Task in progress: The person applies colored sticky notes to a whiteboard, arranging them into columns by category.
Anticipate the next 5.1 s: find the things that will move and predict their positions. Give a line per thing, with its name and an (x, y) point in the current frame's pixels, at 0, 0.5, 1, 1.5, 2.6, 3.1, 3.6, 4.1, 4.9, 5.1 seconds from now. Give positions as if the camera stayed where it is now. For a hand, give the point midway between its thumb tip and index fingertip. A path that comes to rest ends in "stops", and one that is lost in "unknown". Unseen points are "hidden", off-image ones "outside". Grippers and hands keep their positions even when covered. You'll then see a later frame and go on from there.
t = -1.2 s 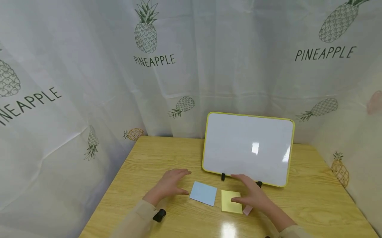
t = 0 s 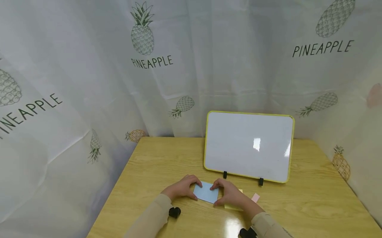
blue sticky note: (206, 192) (206, 190) (207, 188) (207, 184) (208, 178) (209, 176) (208, 173) (210, 172) (214, 162) (217, 161)
left hand: (201, 196) (201, 190) (202, 187) (202, 189) (201, 187) stops
right hand: (213, 199) (213, 200) (215, 192) (217, 185) (218, 178) (218, 175) (218, 172) (219, 169) (225, 159) (228, 157)

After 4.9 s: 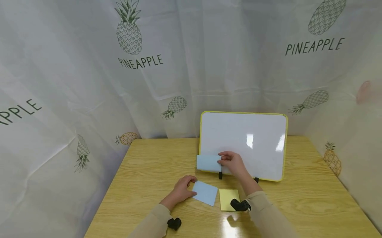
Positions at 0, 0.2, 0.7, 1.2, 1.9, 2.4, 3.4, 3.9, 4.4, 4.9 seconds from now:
blue sticky note: (209, 163) (212, 163) (214, 152) (215, 138) (214, 126) (214, 124) stops
left hand: (198, 190) (198, 188) (204, 157) (207, 138) (207, 127) (206, 125) (207, 121) (207, 120) (210, 121) (214, 122)
right hand: (220, 160) (223, 158) (227, 153) (225, 143) (225, 133) (224, 130) (223, 129) (225, 131) (228, 138) (232, 152)

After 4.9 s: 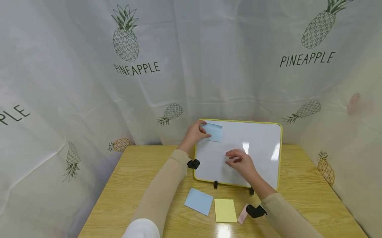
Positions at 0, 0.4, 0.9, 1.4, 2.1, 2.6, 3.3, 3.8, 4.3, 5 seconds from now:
left hand: (210, 130) (213, 130) (218, 131) (223, 132) (224, 151) (216, 173) (204, 202) (197, 211) (196, 209) (196, 203)
right hand: (228, 160) (231, 173) (236, 184) (240, 191) (239, 195) (233, 196) (216, 203) (211, 207) (207, 210) (205, 207)

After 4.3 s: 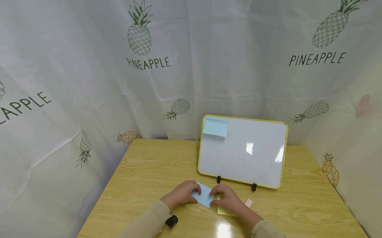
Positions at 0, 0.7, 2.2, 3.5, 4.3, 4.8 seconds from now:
blue sticky note: (204, 195) (204, 191) (205, 182) (206, 178) (207, 176) (208, 175)
left hand: (199, 203) (200, 196) (193, 195) (197, 193) stops
right hand: (210, 203) (208, 200) (216, 185) (215, 178) (215, 175) (217, 173)

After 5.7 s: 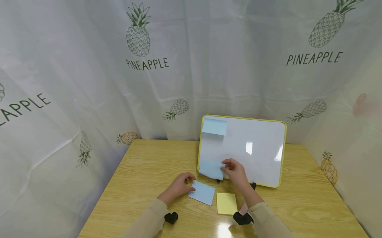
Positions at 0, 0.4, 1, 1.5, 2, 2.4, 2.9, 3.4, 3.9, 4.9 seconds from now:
blue sticky note: (211, 169) (211, 166) (211, 153) (212, 149) (212, 146) stops
left hand: (197, 188) (200, 172) (204, 154) (205, 149) (205, 143) (204, 142) (205, 142) (205, 142) (205, 142) (212, 144)
right hand: (223, 168) (223, 165) (223, 161) (222, 156) (222, 153) (221, 153) (222, 153) (222, 153) (222, 156) (230, 174)

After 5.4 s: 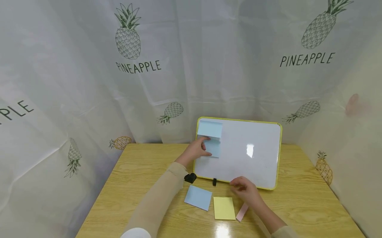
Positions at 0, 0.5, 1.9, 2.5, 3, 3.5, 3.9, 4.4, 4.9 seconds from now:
left hand: (213, 148) (217, 149) (218, 174) (207, 192) (199, 202) (197, 206) (197, 205) (197, 205) (197, 200)
right hand: (232, 190) (233, 202) (226, 206) (213, 203) (205, 206) (203, 209) (203, 210) (203, 211) (204, 206)

